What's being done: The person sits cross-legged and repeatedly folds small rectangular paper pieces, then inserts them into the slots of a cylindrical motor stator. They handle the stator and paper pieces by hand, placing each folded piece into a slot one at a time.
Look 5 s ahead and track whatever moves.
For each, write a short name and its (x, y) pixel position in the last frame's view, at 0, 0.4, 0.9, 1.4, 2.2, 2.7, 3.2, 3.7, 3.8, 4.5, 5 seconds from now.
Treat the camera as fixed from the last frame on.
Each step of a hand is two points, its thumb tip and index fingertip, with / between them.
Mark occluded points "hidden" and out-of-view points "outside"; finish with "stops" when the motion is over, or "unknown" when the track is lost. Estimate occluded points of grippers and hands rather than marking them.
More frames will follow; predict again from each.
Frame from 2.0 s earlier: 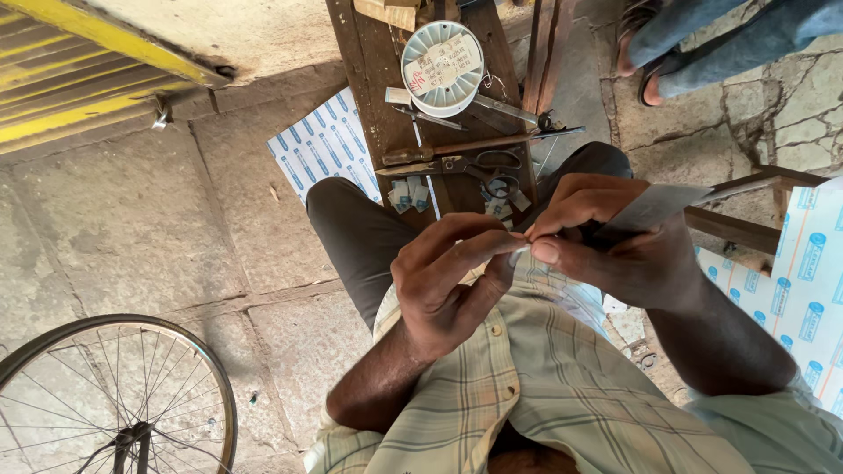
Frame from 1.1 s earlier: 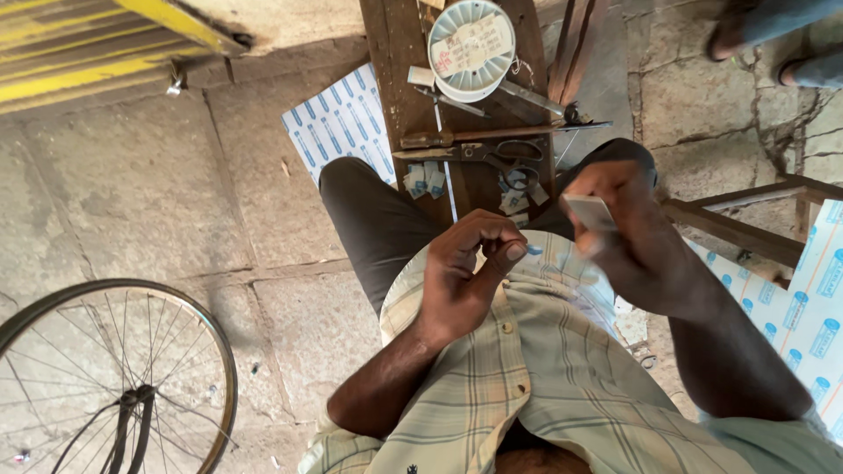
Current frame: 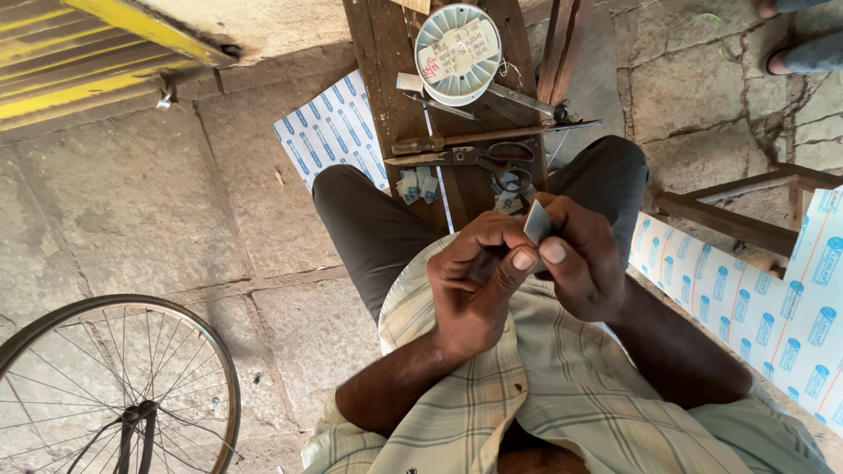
steel ruler: (537, 224) (600, 267) (581, 218) (588, 222) (534, 211) (618, 352) (694, 223) (713, 222) (708, 221) (617, 186) (547, 218)
small white and blue paper piece: (495, 230) (483, 222) (508, 230) (514, 213) (509, 215) (521, 267) (472, 316) (413, 171) (414, 179) hidden hidden
left hand: (527, 258)/(528, 248) (460, 217)/(465, 204) (498, 227)/(504, 209) (516, 235)/(513, 210) (510, 228)/(509, 238) (535, 294)/(525, 299) (483, 337)/(490, 333) (410, 173)/(404, 176) (413, 185)/(404, 186) (477, 178)/(484, 160) (538, 229)/(540, 201)
right hand: (551, 242)/(534, 244) (682, 213)/(652, 225) (530, 233)/(527, 220) (537, 232)/(540, 227) (545, 238)/(542, 177) (550, 281)/(522, 231) (734, 220)/(766, 295) (747, 212)/(717, 147) (738, 210)/(711, 151) (642, 178)/(619, 177) (545, 231)/(529, 233)

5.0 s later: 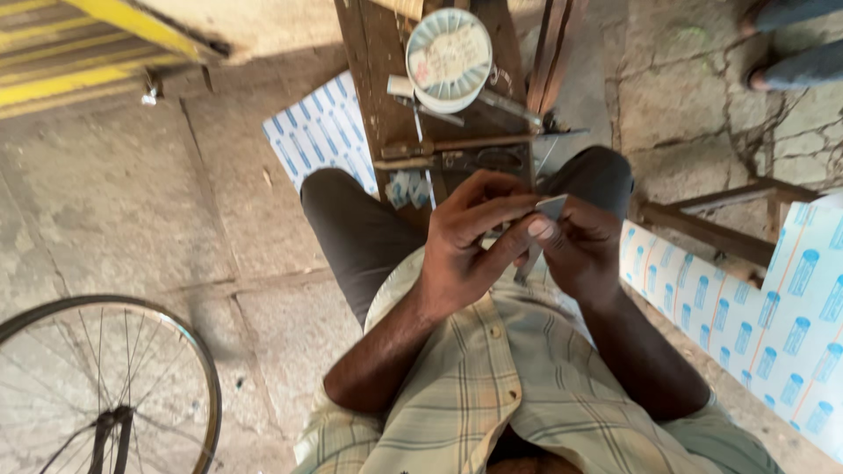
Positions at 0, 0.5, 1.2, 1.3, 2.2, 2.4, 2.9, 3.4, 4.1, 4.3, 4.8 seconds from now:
steel ruler: (545, 217) (537, 233) (527, 233) (526, 233) (641, 211) (632, 219) (629, 221) (621, 210) (612, 217) (614, 215) (587, 212)
small white and blue paper piece: hidden hidden hidden hidden hidden hidden hidden (475, 200) (474, 201) (464, 203) (459, 193)
left hand: (537, 227)/(539, 200) (537, 236)/(537, 215) (526, 230)/(522, 219) (522, 227)/(520, 214) (494, 193)/(479, 179) (497, 195)/(480, 184) (489, 213)/(480, 202) (470, 213)/(469, 213) (477, 197)/(482, 198) (471, 194)/(476, 189) (464, 194)/(471, 188)
right hand: (542, 230)/(526, 233) (542, 229)/(520, 229) (534, 220)/(506, 209) (531, 218)/(503, 208) (671, 210)/(636, 215) (658, 217)/(623, 221) (655, 220)/(623, 216) (635, 208)/(604, 209) (627, 215)/(593, 217) (627, 212)/(595, 213) (598, 213)/(569, 212)

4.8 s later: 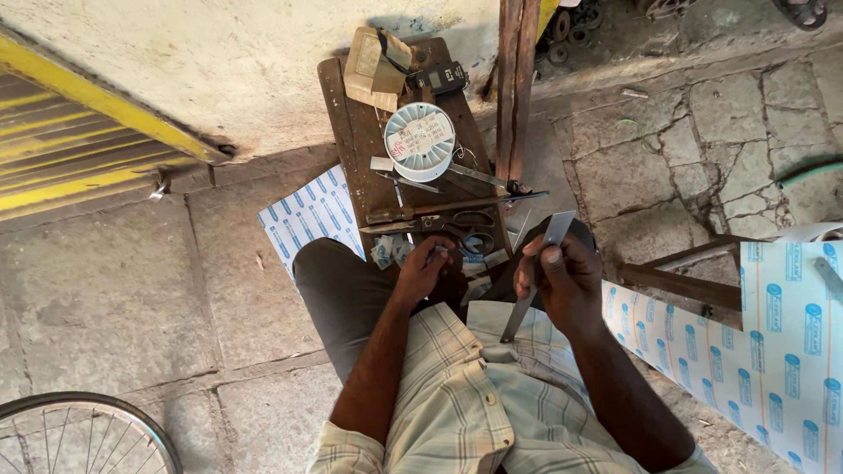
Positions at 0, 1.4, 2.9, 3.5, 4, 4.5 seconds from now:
steel ruler: (547, 253) (504, 247) (529, 276) (535, 285) (533, 296) (564, 230)
small white and blue paper piece: (440, 253) (469, 229) (490, 249) (492, 254) (480, 268) (480, 269)
left hand: (445, 253)/(451, 248) (469, 257)/(468, 239) (489, 272)/(488, 263) (488, 274)/(487, 268) (491, 281)/(497, 277) (476, 271)/(482, 251)
right hand: (555, 252)/(532, 254) (509, 267)/(488, 224) (540, 307)/(491, 238) (541, 320)/(488, 239) (535, 336)/(488, 256) (549, 249)/(524, 233)

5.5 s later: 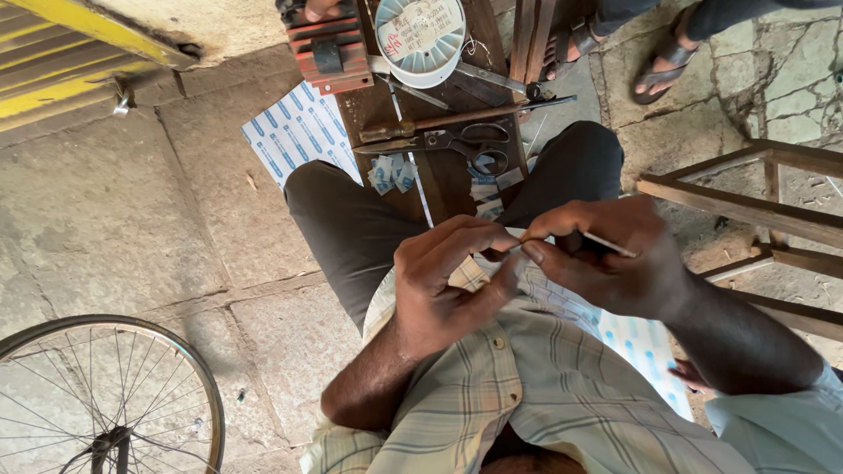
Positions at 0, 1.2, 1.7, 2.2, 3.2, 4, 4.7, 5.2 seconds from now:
steel ruler: (606, 245) (628, 250) (591, 189) (539, 222) (638, 191) (558, 185) (536, 260) (535, 309)
small white and blue paper piece: (516, 246) (520, 269) (528, 259) (522, 246) (509, 220) (471, 194) (490, 257) (501, 307)
left hand: (518, 259)/(507, 241) (524, 279)/(509, 258) (514, 250)/(505, 243) (527, 253)/(515, 241) (498, 213)/(509, 187) (490, 211)/(496, 217) (505, 284)/(515, 281) (520, 332)/(512, 319)
right hand: (535, 251)/(535, 236) (543, 260)/(543, 252) (591, 208)/(571, 205) (549, 238)/(532, 229) (540, 220)/(545, 189) (550, 193)/(519, 148) (525, 285)/(497, 222) (549, 308)/(494, 265)

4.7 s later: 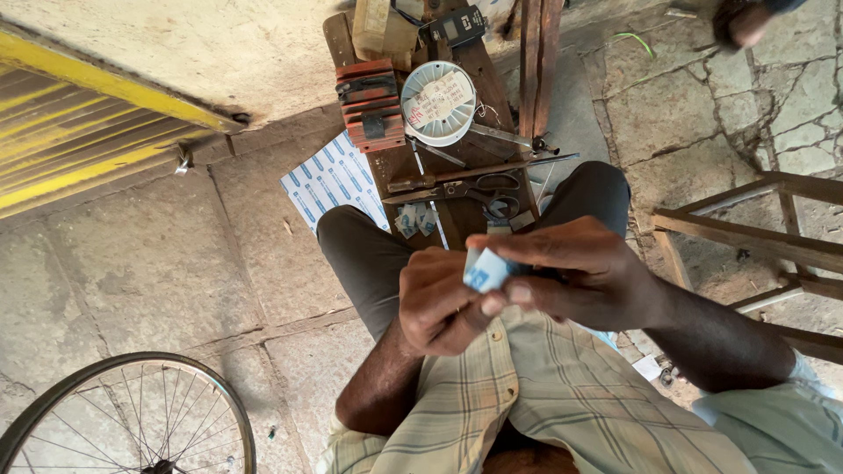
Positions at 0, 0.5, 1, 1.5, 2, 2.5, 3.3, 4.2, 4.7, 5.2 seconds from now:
steel ruler: (527, 273) (529, 318) (528, 256) (527, 212) (536, 208) (525, 237) (530, 250) (548, 276) (589, 200) (599, 200)
small white and blue paper piece: (487, 271) (499, 316) (495, 269) (490, 219) (476, 222) (499, 219) (496, 229) (494, 258) (505, 236) (509, 246)
left hand: (501, 294)/(512, 293) (515, 337)/(509, 327) (507, 292)/(506, 282) (495, 227)/(496, 206) (489, 230)/(490, 218) (496, 250)/(493, 229) (493, 248)/(493, 235) (501, 275)/(511, 252) (499, 240)/(493, 216) (506, 253)/(500, 232)
right hand: (519, 295)/(491, 240) (542, 316)/(492, 279) (532, 284)/(527, 226) (526, 241)/(533, 180) (553, 234)/(530, 187) (533, 260)/(511, 213) (545, 270)/(498, 213) (553, 313)/(499, 236) (541, 224)/(516, 216) (534, 249)/(527, 231)

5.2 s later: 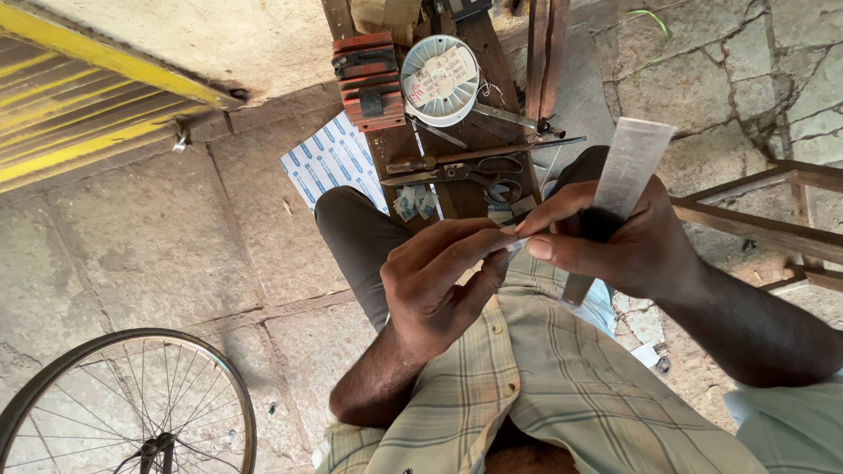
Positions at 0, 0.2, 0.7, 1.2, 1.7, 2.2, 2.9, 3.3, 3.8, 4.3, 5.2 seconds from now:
steel ruler: (614, 198) (625, 201) (629, 208) (629, 219) (527, 220) (512, 224) (525, 202) (526, 207) (595, 211) (535, 268) hidden
small white and blue paper piece: (515, 245) (518, 249) (520, 266) (521, 271) (524, 249) (515, 272) (526, 264) (532, 260) (508, 240) (496, 230) (476, 213)
left hand: (511, 251)/(505, 230) (516, 251)/(512, 232) (508, 254)/(512, 242) (511, 261)/(506, 251) (513, 253)/(499, 243) (511, 261)/(502, 255) (519, 235)/(515, 217) (513, 248)/(514, 243) (499, 233)/(504, 216) (492, 254)/(490, 197) (486, 227)/(468, 248)
right hand: (542, 248)/(534, 228) (539, 244)/(540, 232) (537, 260)/(538, 254) (536, 259)/(538, 252) (545, 228)/(524, 224) (530, 248)/(522, 247) (531, 226)/(535, 222) (543, 231)/(538, 243) (529, 241)/(531, 231) (519, 286)/(520, 258) (589, 200)/(505, 166)

